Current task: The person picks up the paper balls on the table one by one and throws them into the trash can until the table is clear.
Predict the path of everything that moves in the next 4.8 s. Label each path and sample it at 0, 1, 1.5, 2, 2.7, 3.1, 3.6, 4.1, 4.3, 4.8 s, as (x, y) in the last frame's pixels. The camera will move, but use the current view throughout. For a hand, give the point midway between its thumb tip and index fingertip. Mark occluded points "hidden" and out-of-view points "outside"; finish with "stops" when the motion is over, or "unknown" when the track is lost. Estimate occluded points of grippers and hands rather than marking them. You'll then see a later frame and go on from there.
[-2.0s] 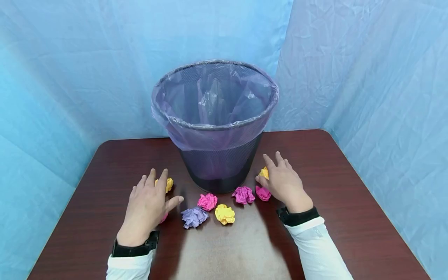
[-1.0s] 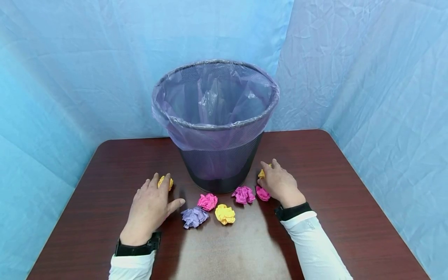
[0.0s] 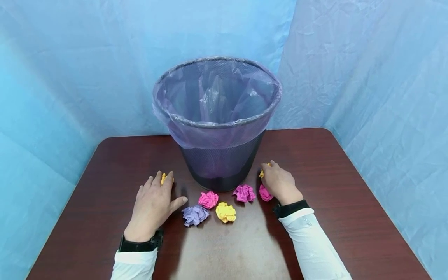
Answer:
yellow crumpled paper ball: (265, 171) (264, 168) (268, 160) (272, 150) (278, 136) (283, 125) (288, 112) (294, 97) (295, 89) (286, 78)
left hand: (180, 185) (180, 178) (178, 174) unknown
right hand: (263, 171) (264, 166) (269, 158) (273, 149) (278, 135) (282, 123) (286, 110) (291, 94) (292, 86) (282, 74)

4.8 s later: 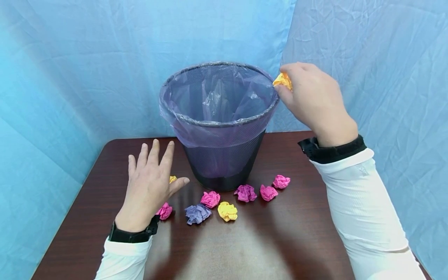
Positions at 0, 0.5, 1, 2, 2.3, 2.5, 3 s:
yellow crumpled paper ball: (283, 81) (269, 83) (261, 87) (258, 91) (259, 91) (259, 91) (246, 139)
right hand: (280, 77) (266, 81) (258, 85) (254, 89) stops

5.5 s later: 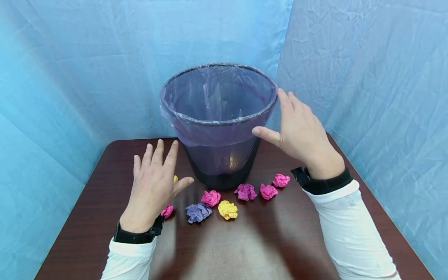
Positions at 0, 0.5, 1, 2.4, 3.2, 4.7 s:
right hand: (267, 109) (270, 118) (268, 126) (262, 145) (262, 154) (261, 159)

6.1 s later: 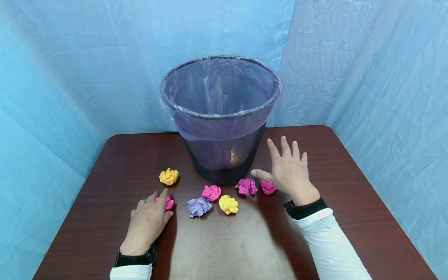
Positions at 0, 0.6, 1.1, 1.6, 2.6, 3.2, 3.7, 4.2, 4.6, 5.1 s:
pink crumpled paper ball: (169, 204) (169, 204) (169, 204) (167, 200) (168, 186) (166, 176) (164, 166) (158, 154) (152, 143) (152, 130)
left hand: (171, 201) (170, 200) (169, 201) (169, 197) (169, 185) (168, 174) (166, 165) (160, 152) (154, 140) (152, 127)

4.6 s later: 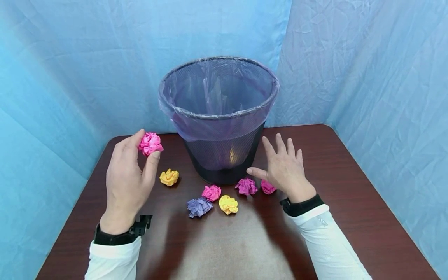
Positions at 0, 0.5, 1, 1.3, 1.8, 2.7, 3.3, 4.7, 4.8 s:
pink crumpled paper ball: (150, 144) (150, 131) (151, 115) (154, 107) (162, 97) (174, 88) (179, 90) (182, 95) (182, 95)
left hand: (154, 141) (151, 128) (152, 111) (155, 104) (162, 94) (176, 84) (180, 86) (183, 91) (183, 92)

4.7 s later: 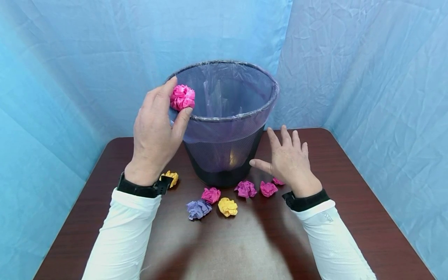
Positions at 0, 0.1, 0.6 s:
pink crumpled paper ball: (183, 97) (183, 97) (201, 124)

